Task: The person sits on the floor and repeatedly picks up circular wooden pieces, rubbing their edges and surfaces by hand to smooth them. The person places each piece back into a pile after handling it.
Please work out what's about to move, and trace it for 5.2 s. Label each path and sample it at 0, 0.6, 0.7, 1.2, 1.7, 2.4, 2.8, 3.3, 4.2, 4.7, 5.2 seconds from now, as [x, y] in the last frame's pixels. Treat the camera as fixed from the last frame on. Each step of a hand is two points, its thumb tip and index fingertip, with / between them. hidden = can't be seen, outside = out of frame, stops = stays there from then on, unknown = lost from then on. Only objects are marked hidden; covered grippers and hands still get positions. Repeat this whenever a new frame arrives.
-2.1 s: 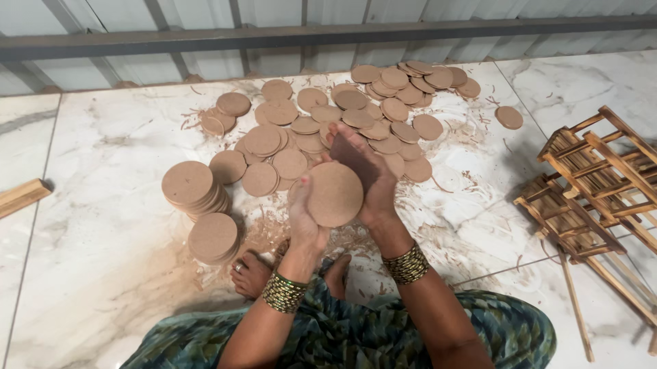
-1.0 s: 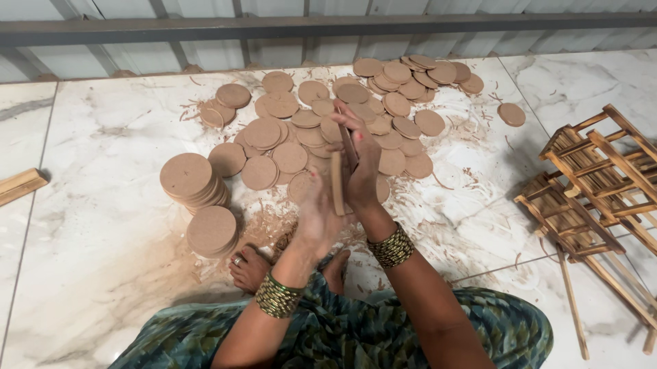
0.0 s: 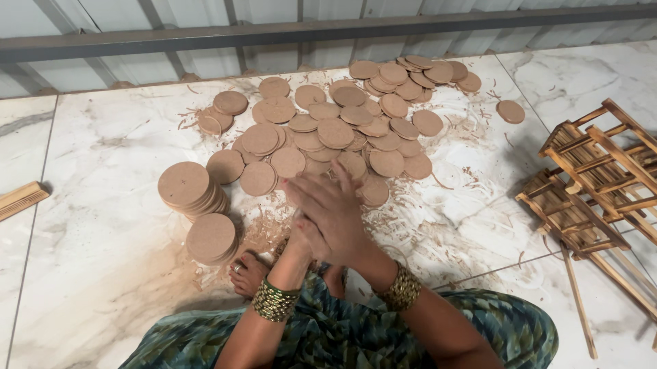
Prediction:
dark brown sandpaper piece: hidden [384, 161] [381, 170] [378, 171] hidden hidden hidden hidden [376, 181] [437, 160] [416, 171]
round brown wooden piece: hidden [332, 201] [329, 193] [347, 196] [342, 191] [341, 206] [331, 211] hidden hidden [203, 232] [205, 234]
left hand: [316, 201]/[337, 179] [303, 183]/[321, 178] [290, 184]/[311, 176] [348, 210]/[348, 204] [346, 220]/[356, 181] [344, 230]/[345, 205] [343, 239]/[333, 193] [297, 184]/[318, 189] [286, 198]/[285, 170] [233, 234]/[222, 209] [223, 195]/[159, 155]
right hand: [300, 216]/[287, 183] [425, 144]/[385, 128] [428, 147]/[382, 131] [421, 163]/[379, 133] [370, 179]/[345, 144] [342, 160]/[322, 142] [330, 183]/[320, 163] [325, 188]/[321, 155] [384, 164]/[372, 157] [454, 149]/[439, 132] [431, 158]/[415, 145]

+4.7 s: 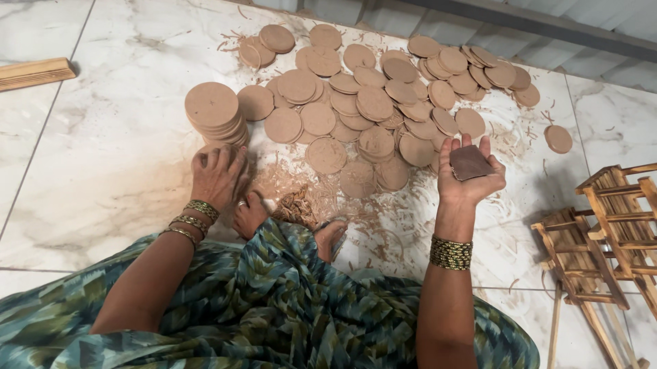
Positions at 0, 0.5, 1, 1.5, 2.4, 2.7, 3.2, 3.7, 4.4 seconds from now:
dark brown sandpaper piece: [470, 163] [443, 167] [442, 166] [411, 171] [340, 171] hidden hidden hidden hidden
round brown wooden piece: [326, 156] [326, 156] [326, 156] [326, 156] [324, 158] [335, 153] [323, 148] [357, 165] [345, 148]
left hand: [245, 172]/[241, 144] [246, 130]/[194, 68] [236, 141]/[204, 79] [238, 124]/[185, 71] [320, 155]/[304, 146] [331, 149]/[337, 138] [330, 154]/[326, 151] [353, 169]/[362, 149] [341, 133]/[347, 127]
right hand: [493, 156]/[484, 134] [464, 159]/[452, 141] [462, 160]/[451, 142] [430, 154]/[414, 153] [327, 167]/[336, 146] [340, 174]/[337, 154] [371, 153]/[370, 135] [380, 115]/[364, 119] [359, 136]/[372, 121]

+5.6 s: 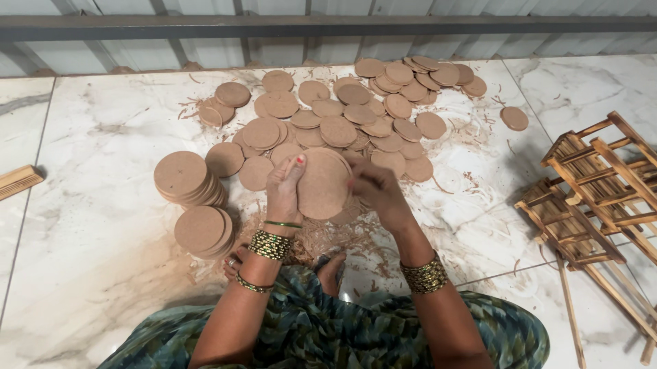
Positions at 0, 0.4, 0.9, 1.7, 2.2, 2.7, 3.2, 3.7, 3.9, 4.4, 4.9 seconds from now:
dark brown sandpaper piece: hidden hidden hidden [380, 162] hidden hidden hidden hidden hidden hidden [367, 171]
round brown wooden piece: [322, 183] [322, 194] [298, 176] [327, 181] [334, 201] [331, 200] [324, 192] [327, 185] [324, 190] [316, 182] [309, 181]
left hand: [299, 160]/[308, 161] [296, 162]/[299, 184] [264, 163]/[283, 162] [328, 188]/[331, 175] [340, 209]/[344, 197] [337, 208]/[348, 185] [331, 210]/[340, 179] [325, 182]/[323, 162] [330, 194]/[333, 173] [306, 181]/[313, 174] [284, 171]/[298, 173]
right hand: [356, 177]/[346, 177] [338, 179]/[324, 151] [338, 189]/[324, 187] [367, 179]/[364, 142] [342, 167]/[317, 161] [344, 172]/[334, 146] [324, 199]/[336, 157] [376, 171]/[357, 139] [345, 166]/[341, 135] [336, 190]/[344, 154] [392, 170]/[365, 143]

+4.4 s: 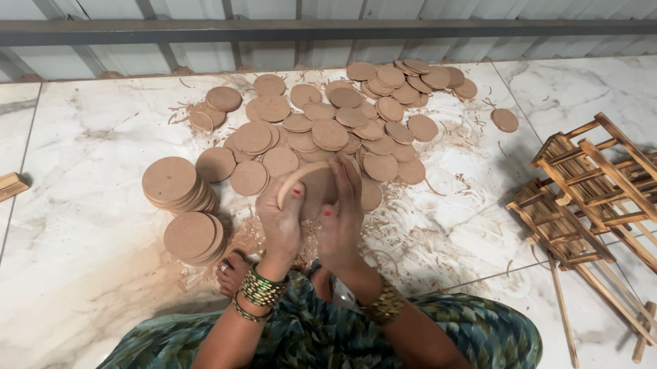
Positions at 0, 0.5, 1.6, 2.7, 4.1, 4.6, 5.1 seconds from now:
dark brown sandpaper piece: hidden [357, 175] hidden hidden hidden [319, 169] [299, 180]
round brown wooden piece: [307, 187] [300, 185] [312, 199] [310, 198] [316, 206] [314, 203] [302, 197]
left hand: [296, 186]/[304, 179] [274, 176]/[289, 177] [313, 215]/[309, 202] [321, 209]/[323, 186] [304, 188]/[310, 187] [289, 182]/[302, 178] [294, 190]/[305, 173]
right hand: [325, 195]/[334, 159] [382, 174]/[355, 147] [329, 209]/[324, 185] [325, 167]/[315, 148] [329, 185]/[329, 163] [356, 149]/[299, 160] [293, 197]/[281, 172]

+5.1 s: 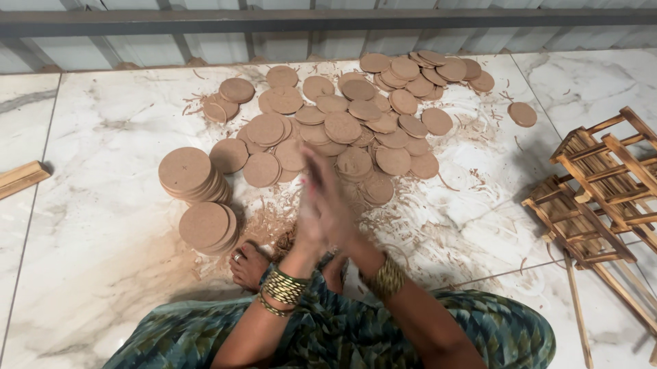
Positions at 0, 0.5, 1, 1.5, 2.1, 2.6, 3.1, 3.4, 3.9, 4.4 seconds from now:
round brown wooden piece: [315, 189] [305, 185] [301, 195] [310, 197] [319, 199] [328, 193] [315, 197] [322, 202] [325, 197] [324, 183]
left hand: [307, 182]/[318, 165] [282, 182]/[314, 168] [282, 173]/[310, 154] [291, 173]/[320, 161] [290, 173]/[318, 164] [285, 177]/[328, 172] [299, 175]/[328, 165] [309, 180]/[339, 174] [290, 174]/[327, 161] [308, 168]/[312, 150]
right hand: [307, 189]/[296, 164] [290, 209]/[287, 157] [288, 223]/[291, 166] [296, 251]/[300, 173] [298, 234]/[308, 167] [311, 260]/[302, 181] [312, 245]/[316, 167] [313, 256]/[309, 181] [334, 200]/[348, 149] [374, 196]/[361, 154]

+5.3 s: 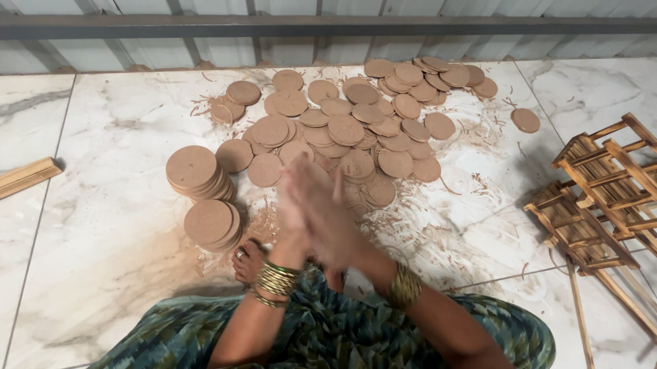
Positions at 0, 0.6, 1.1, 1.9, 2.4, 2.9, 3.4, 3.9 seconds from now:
dark brown sandpaper piece: hidden [302, 229] [310, 221] [327, 207] [377, 171] [434, 167] [371, 208] [369, 215]
round brown wooden piece: [319, 180] [314, 178] [296, 184] [307, 190] [309, 192] [215, 212] [209, 219] [209, 219]
left hand: [281, 169]/[315, 153] [285, 169]/[319, 156] [263, 162]/[302, 143] [285, 166]/[323, 154] [322, 196]/[314, 190] [246, 206]/[191, 188] [295, 184]/[295, 184] [325, 200]/[319, 189]
right hand: [302, 217]/[304, 158] [317, 237]/[308, 179] [307, 254]/[299, 179] [314, 245]/[315, 172] [402, 151]/[372, 146] [476, 155]/[434, 148] [371, 187]/[364, 193] [366, 195]/[360, 201]

